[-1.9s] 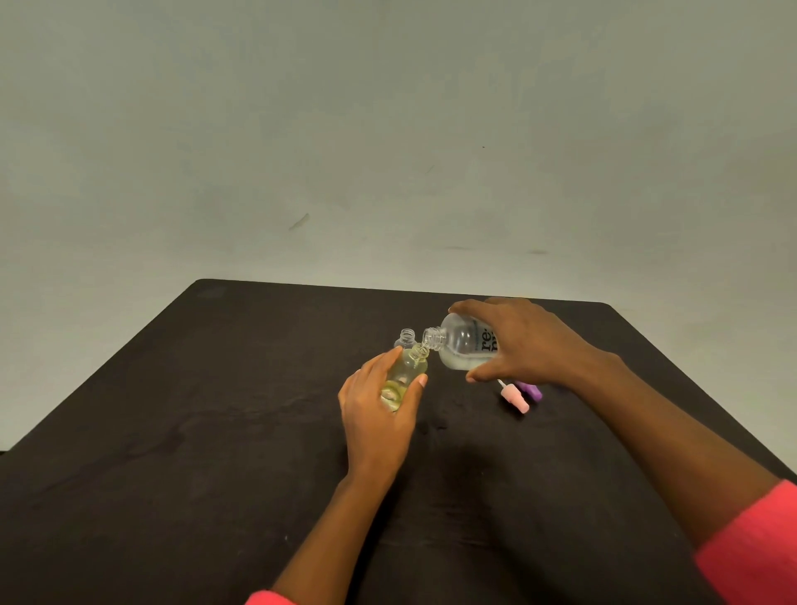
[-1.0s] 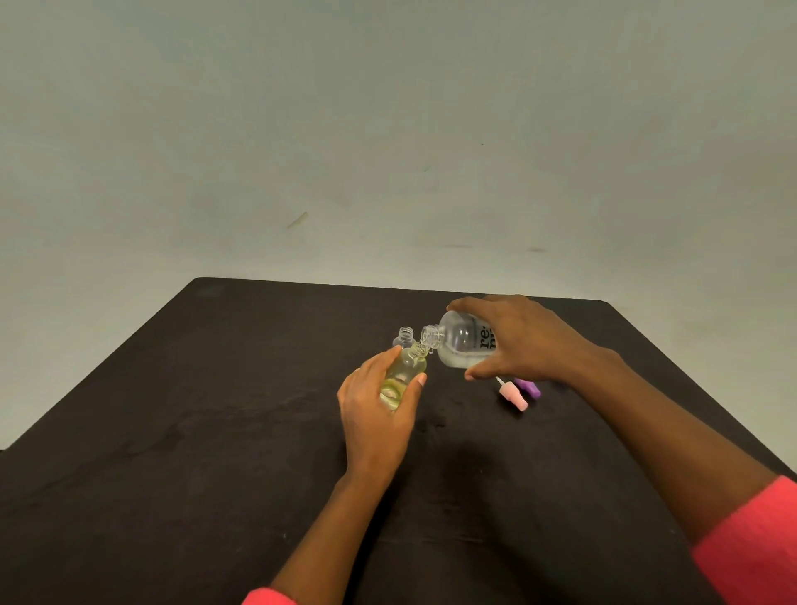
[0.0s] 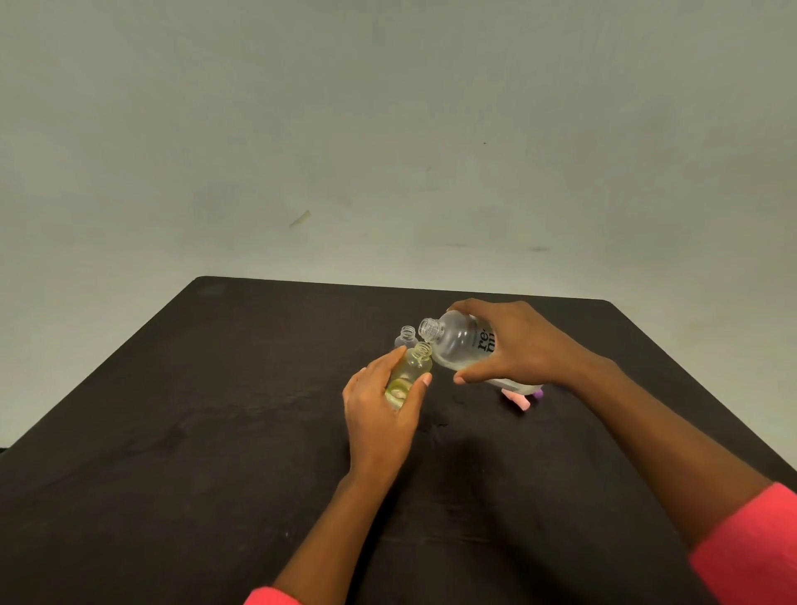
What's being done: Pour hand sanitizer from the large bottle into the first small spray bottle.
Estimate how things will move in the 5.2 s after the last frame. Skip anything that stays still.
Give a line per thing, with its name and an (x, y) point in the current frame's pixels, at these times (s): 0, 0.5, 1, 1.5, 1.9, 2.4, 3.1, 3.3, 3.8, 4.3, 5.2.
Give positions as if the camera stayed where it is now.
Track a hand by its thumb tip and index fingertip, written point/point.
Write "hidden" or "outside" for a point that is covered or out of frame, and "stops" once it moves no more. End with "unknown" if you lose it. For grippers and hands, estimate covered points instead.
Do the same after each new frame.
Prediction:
large clear hand sanitizer bottle: (484, 353) (485, 354) (490, 347) (492, 343) stops

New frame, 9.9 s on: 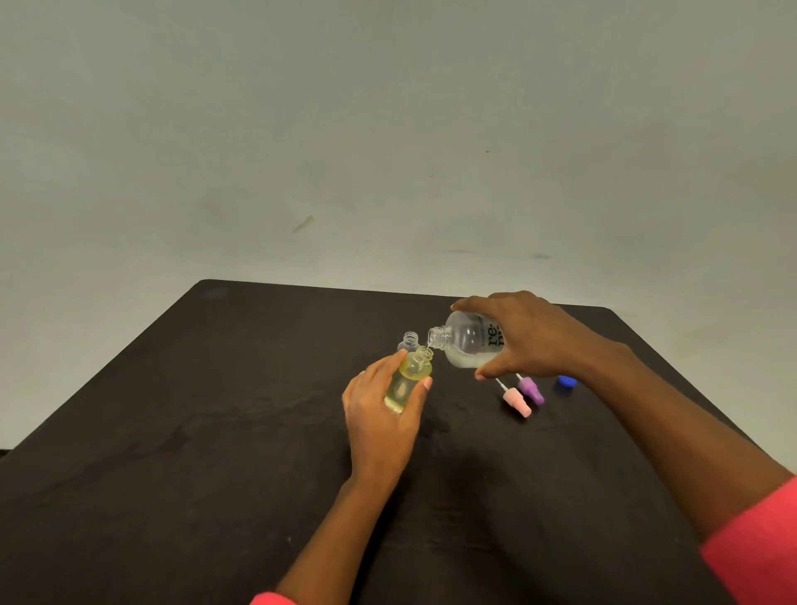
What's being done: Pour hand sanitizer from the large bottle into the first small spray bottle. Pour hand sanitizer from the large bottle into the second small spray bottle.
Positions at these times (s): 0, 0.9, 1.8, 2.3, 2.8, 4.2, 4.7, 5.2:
large clear hand sanitizer bottle: (499, 338) (503, 336) (503, 333) (502, 331) (500, 332) (482, 365) (493, 371) (494, 370)
small yellow spray bottle: (408, 380) (409, 382) (410, 382) (410, 382) (410, 381) (407, 381) (335, 363) (308, 361)
left hand: (426, 378)/(410, 351) (428, 379)/(410, 352) (428, 379)/(409, 353) (428, 379)/(409, 352) (428, 378)/(409, 352) (425, 378)/(404, 354) (344, 361)/(325, 343) (314, 358)/(295, 344)
right hand: (471, 375)/(451, 303) (474, 372)/(454, 301) (476, 371)/(456, 300) (475, 370)/(455, 299) (472, 371)/(453, 300) (451, 384)/(450, 321) (467, 367)/(494, 327) (469, 366)/(499, 328)

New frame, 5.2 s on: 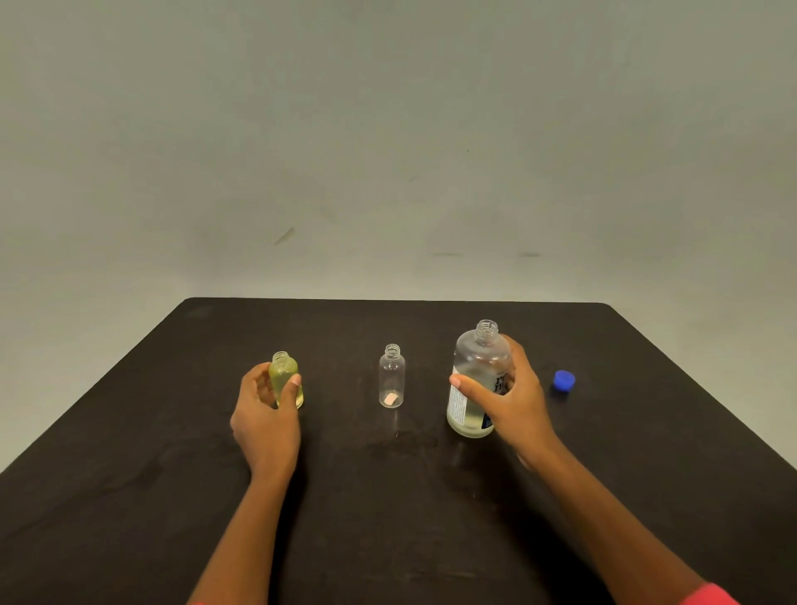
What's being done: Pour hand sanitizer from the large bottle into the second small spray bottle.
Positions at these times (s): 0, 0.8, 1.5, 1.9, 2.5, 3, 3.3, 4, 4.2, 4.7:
large clear hand sanitizer bottle: (478, 380) (480, 381) (478, 381) (463, 365) (463, 352) (468, 347) (473, 345) stops
small clear spray bottle: (391, 377) (391, 377) (389, 389) (374, 391) stops
left hand: (293, 376)/(273, 363) (408, 374)/(372, 328) (411, 399)/(389, 371) (397, 395)/(385, 372) (404, 401)/(382, 368) (406, 403)/(385, 370) (408, 403)/(387, 370) (407, 403)/(384, 369) stops
right hand: (450, 379)/(482, 335) (453, 380)/(483, 337) (449, 379)/(483, 336) (431, 367)/(463, 321) (433, 381)/(440, 307) (443, 381)/(433, 311) (448, 379)/(435, 310) (452, 380)/(432, 311) stops

